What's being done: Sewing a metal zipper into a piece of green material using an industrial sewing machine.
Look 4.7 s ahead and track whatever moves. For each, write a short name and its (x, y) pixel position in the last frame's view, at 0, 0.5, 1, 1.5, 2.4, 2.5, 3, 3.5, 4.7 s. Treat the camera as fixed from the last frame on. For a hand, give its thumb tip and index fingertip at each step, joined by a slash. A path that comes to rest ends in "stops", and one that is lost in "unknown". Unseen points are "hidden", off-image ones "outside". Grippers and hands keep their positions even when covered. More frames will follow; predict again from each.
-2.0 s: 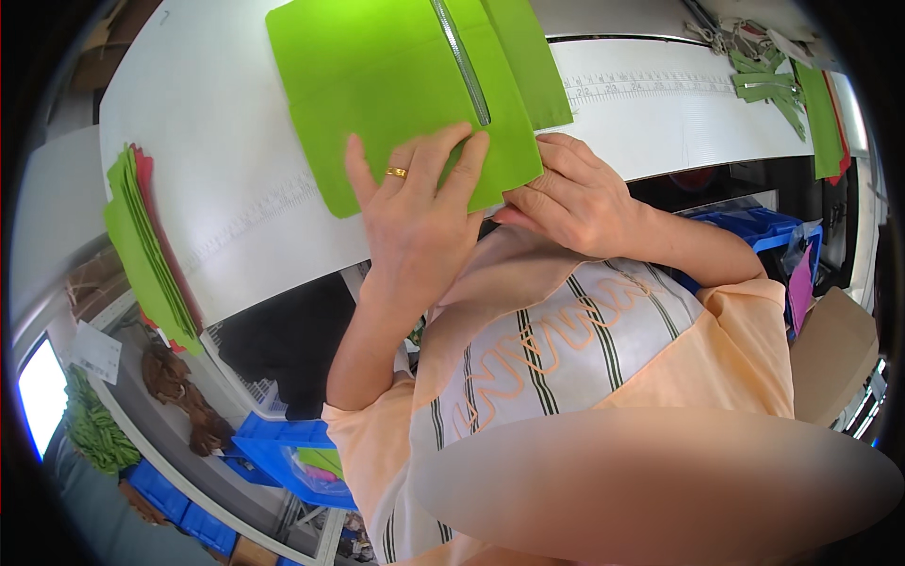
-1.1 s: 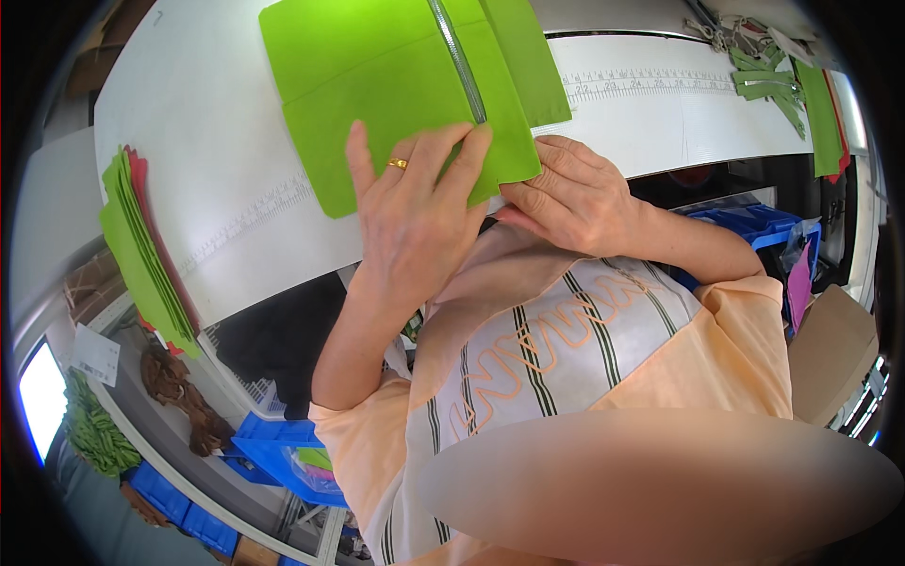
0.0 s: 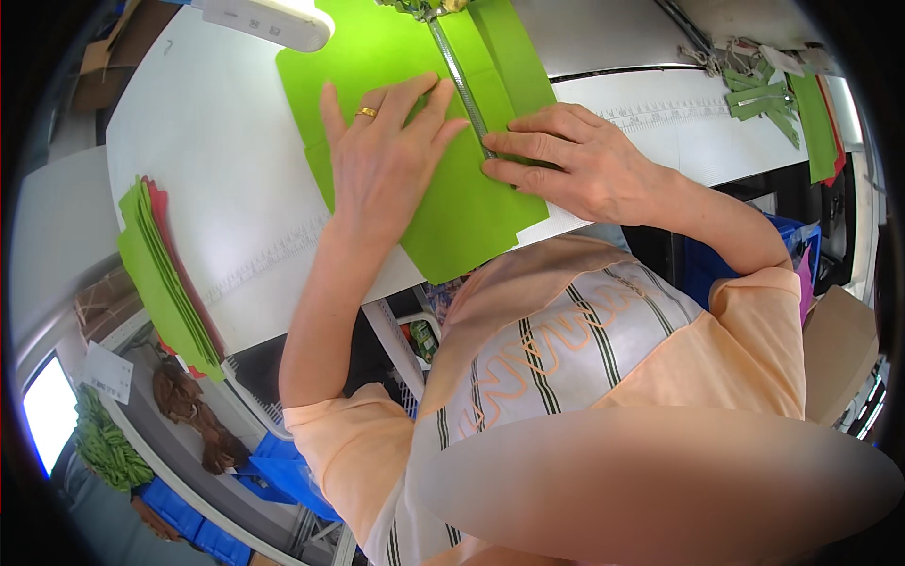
green panel with metal zipper: (441, 120) (444, 117) (441, 113) (441, 109) (442, 72) (441, 68) (440, 55) (440, 49) (394, 24)
left hand: (453, 124)/(441, 88) (464, 130)/(443, 87) (466, 122)/(442, 79) (463, 116)/(439, 73) (438, 75)/(428, 45) (437, 71)/(429, 41) (436, 61)/(433, 34) (436, 59)/(428, 30) (445, 81)/(432, 49)
right hand: (540, 182)/(498, 162) (540, 183)/(503, 161) (536, 179)/(504, 159) (531, 172)/(503, 155) (509, 128)/(477, 107) (507, 122)/(475, 101) (504, 118)/(472, 95) (501, 112)/(471, 91) (480, 66)/(446, 40)

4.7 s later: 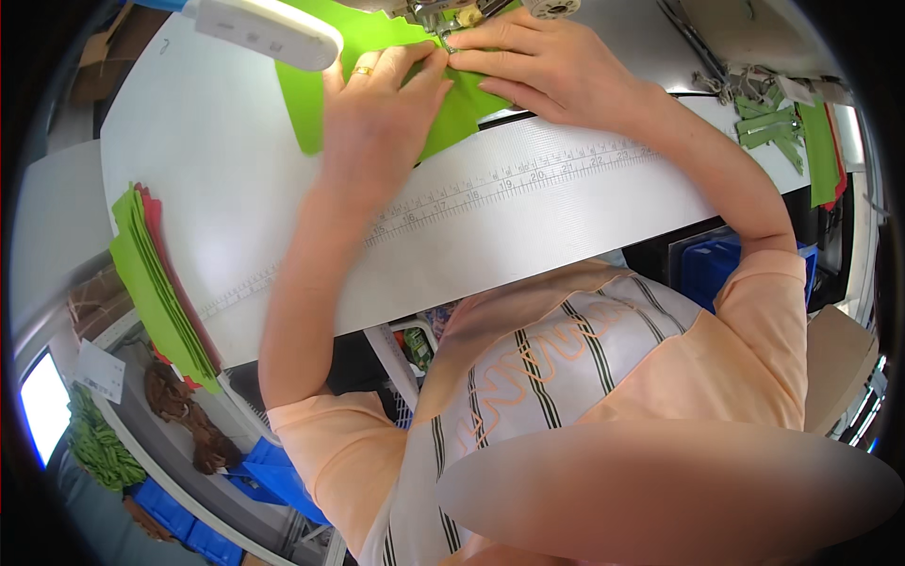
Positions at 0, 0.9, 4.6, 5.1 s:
green panel with metal zipper: (403, 34) (398, 30) (562, 24) (556, 24)
left hand: (454, 98)/(442, 63) (453, 97)/(441, 56) (398, 88)/(408, 49) (387, 79)/(403, 58)

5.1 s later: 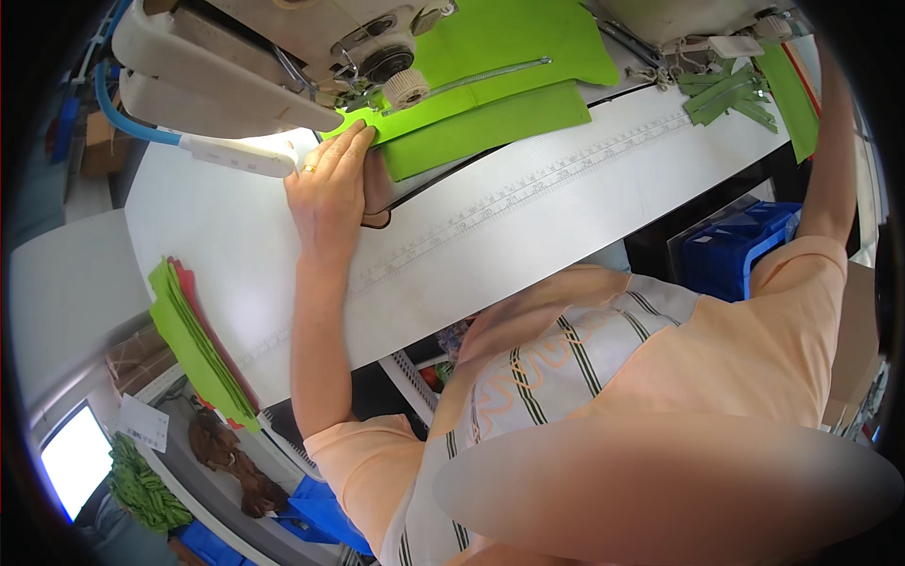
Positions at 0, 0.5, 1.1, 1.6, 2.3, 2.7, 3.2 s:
green panel with metal zipper: (488, 64) (477, 70) (476, 127) (469, 100) (489, 114) (460, 84) (431, 83)
left hand: (357, 152)/(366, 131) (367, 139)/(372, 118) (416, 184)/(406, 168) (406, 142)/(387, 140) (402, 210)/(420, 183) (384, 158)/(395, 139) (377, 146)/(387, 116)

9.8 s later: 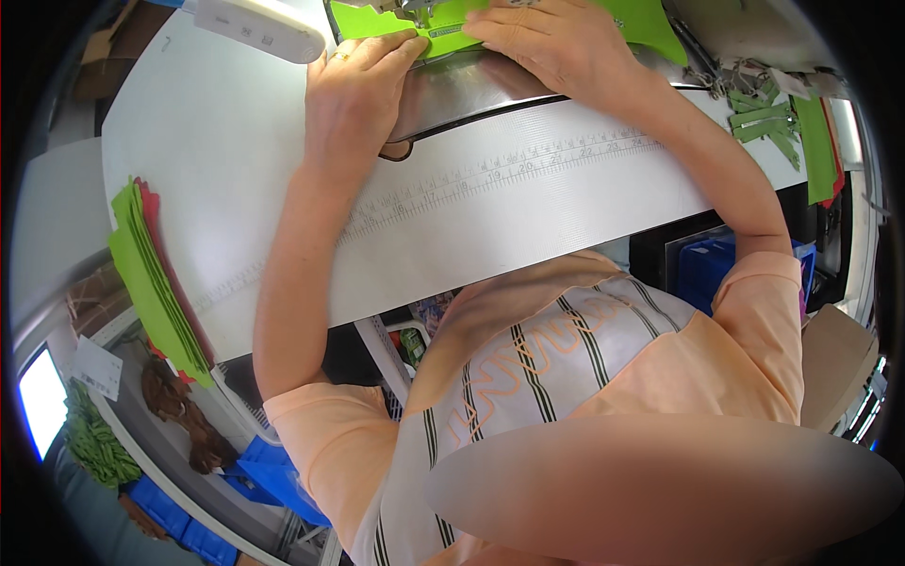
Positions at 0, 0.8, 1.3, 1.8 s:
green panel with metal zipper: (460, 21) (549, 22) (508, 19) (516, 23)
right hand: (507, 57)/(491, 33) (654, 86)/(657, 62) (624, 16)/outside (647, 32)/(629, 12)

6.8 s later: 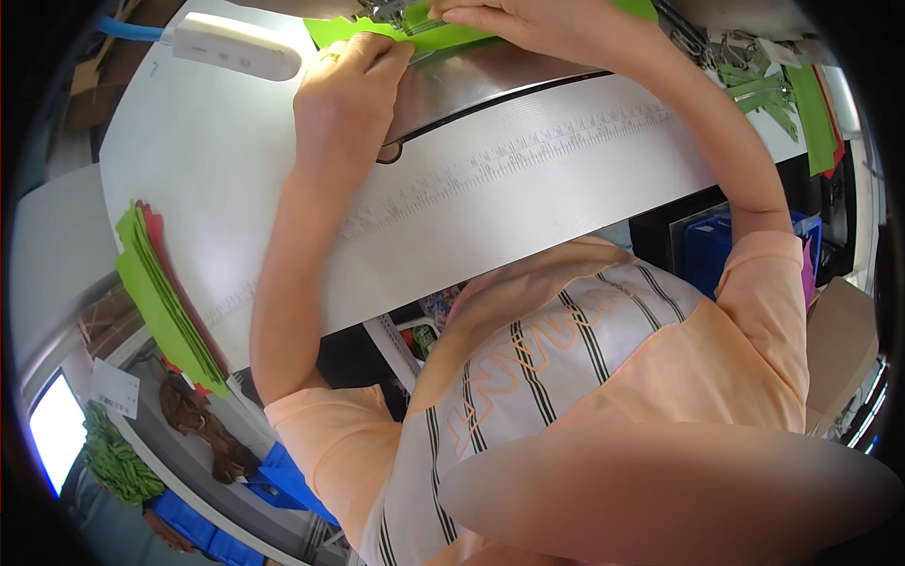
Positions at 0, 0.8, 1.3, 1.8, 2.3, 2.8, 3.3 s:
left hand: (387, 66)/(402, 45) (389, 72)/(410, 47) (387, 72)/(412, 45) (392, 93)/(413, 51) (388, 74)/(415, 47) (406, 79)/(416, 52) (402, 72)/(410, 49)
right hand: (476, 28)/(478, 18) (452, 45)/(424, 36) (460, 40)/(417, 27) (465, 42)/(423, 32) (465, 37)/(417, 28) (469, 38)/(425, 28) (468, 31)/(432, 27)

